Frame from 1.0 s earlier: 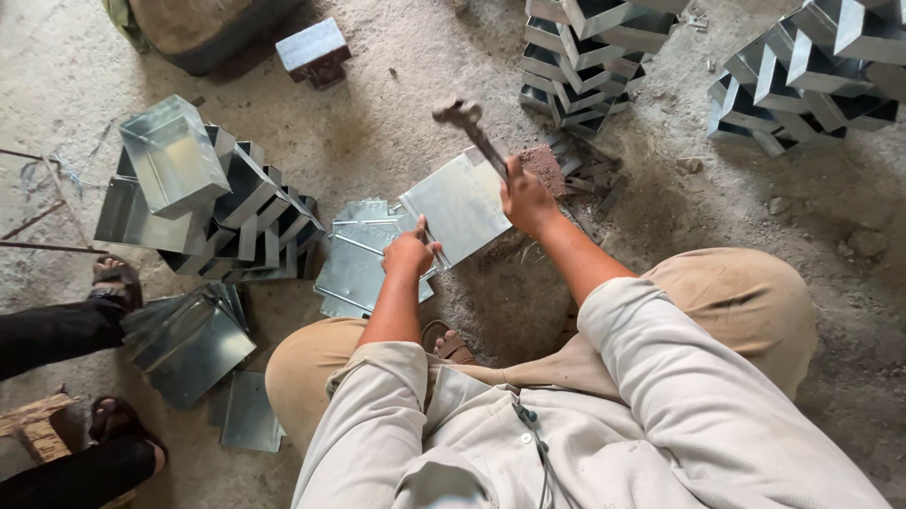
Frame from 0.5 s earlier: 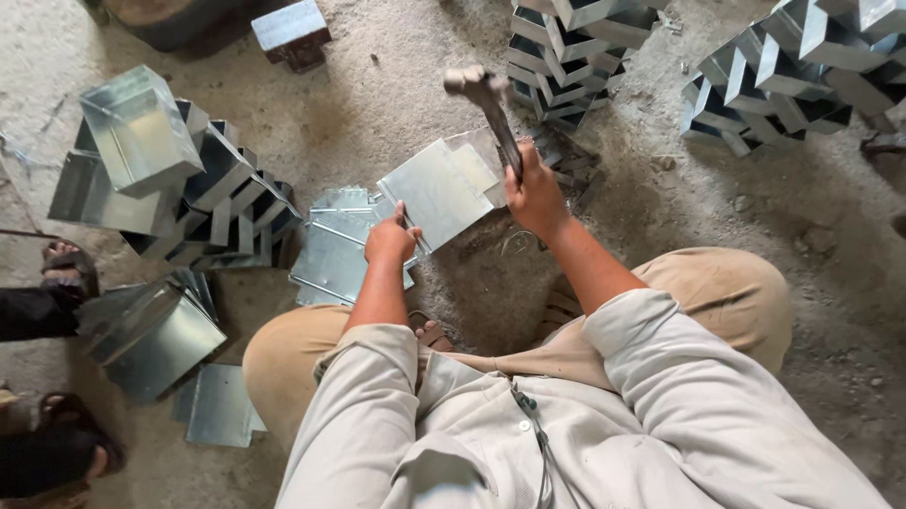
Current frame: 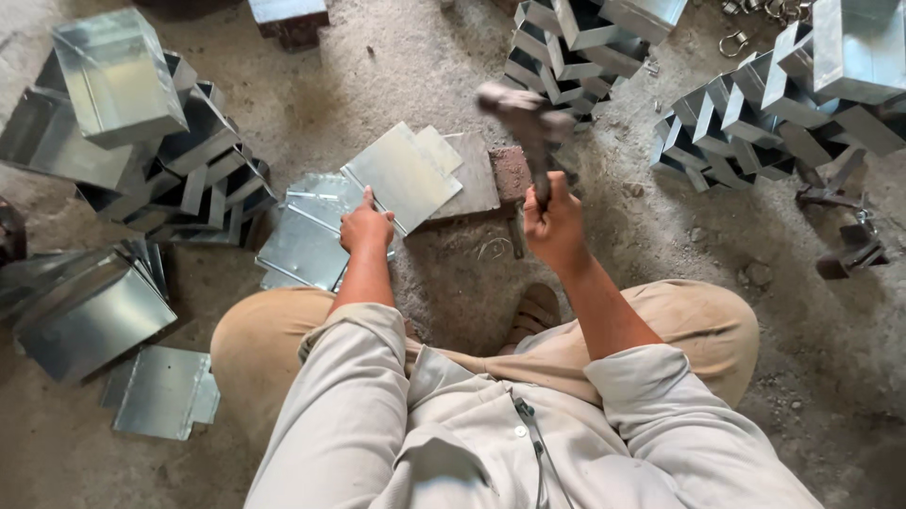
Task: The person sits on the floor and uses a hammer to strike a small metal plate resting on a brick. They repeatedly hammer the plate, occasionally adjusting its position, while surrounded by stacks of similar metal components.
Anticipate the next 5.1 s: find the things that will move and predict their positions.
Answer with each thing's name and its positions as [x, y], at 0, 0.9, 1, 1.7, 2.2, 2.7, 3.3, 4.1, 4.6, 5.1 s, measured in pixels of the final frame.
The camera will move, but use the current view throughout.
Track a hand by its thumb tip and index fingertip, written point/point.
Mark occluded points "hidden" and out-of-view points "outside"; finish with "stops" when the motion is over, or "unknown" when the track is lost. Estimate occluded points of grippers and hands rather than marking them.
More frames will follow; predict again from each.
claw hammer: [532, 144] [541, 169] [571, 125] [538, 146] [492, 131] [468, 159] [519, 176] [508, 188] [511, 192] [526, 91]
flat metal plate with tabs: [401, 178] [414, 147] [436, 162] [450, 199] [446, 197] [442, 198] [451, 178] [419, 180] [422, 188] [392, 175]
left hand: [390, 212]/[368, 184] [381, 190]/[362, 181] [385, 197]/[386, 186] [418, 234]/[431, 214] [413, 232]/[426, 212] [413, 233]/[425, 213] [405, 191]/[411, 188] [472, 171]/[468, 172] [387, 188]/[341, 183] [366, 197]/[326, 203]
right hand: [533, 192]/[539, 190] [543, 209]/[545, 207] [562, 184]/[571, 177] [518, 177]/[523, 165] [494, 181]/[502, 165] [491, 195]/[495, 179] [518, 209]/[519, 215] [505, 219]/[515, 227] [512, 214]/[513, 219] [517, 165]/[521, 153]

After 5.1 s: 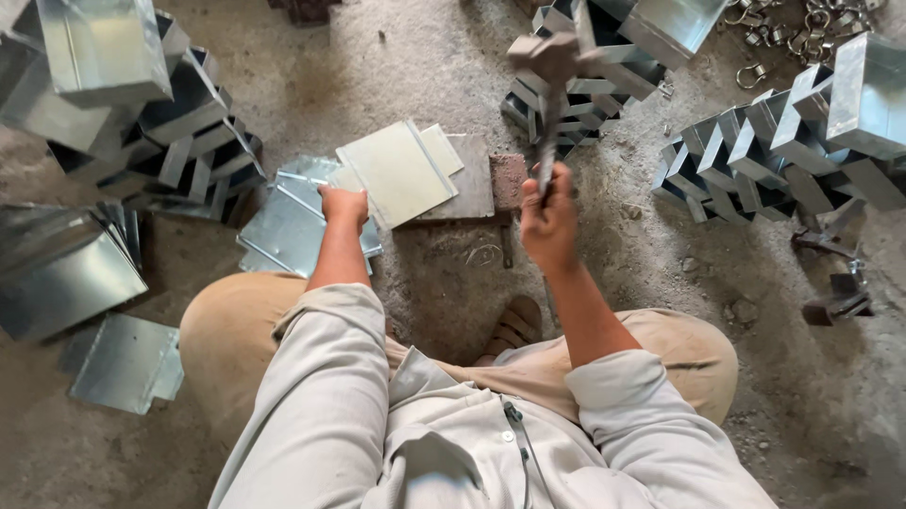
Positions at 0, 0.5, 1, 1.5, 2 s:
claw hammer: [551, 113] [500, 191] [588, 201] [593, 175] [613, 159]
left hand: [367, 190]/[324, 189] [381, 196]/[329, 192] [383, 189]/[342, 189] [384, 188]/[347, 188] [381, 185]/[339, 184]
right hand: [530, 185]/[535, 173] [488, 212]/[498, 210] [549, 206]/[546, 205] [559, 196]/[551, 196] [575, 190]/[564, 194]

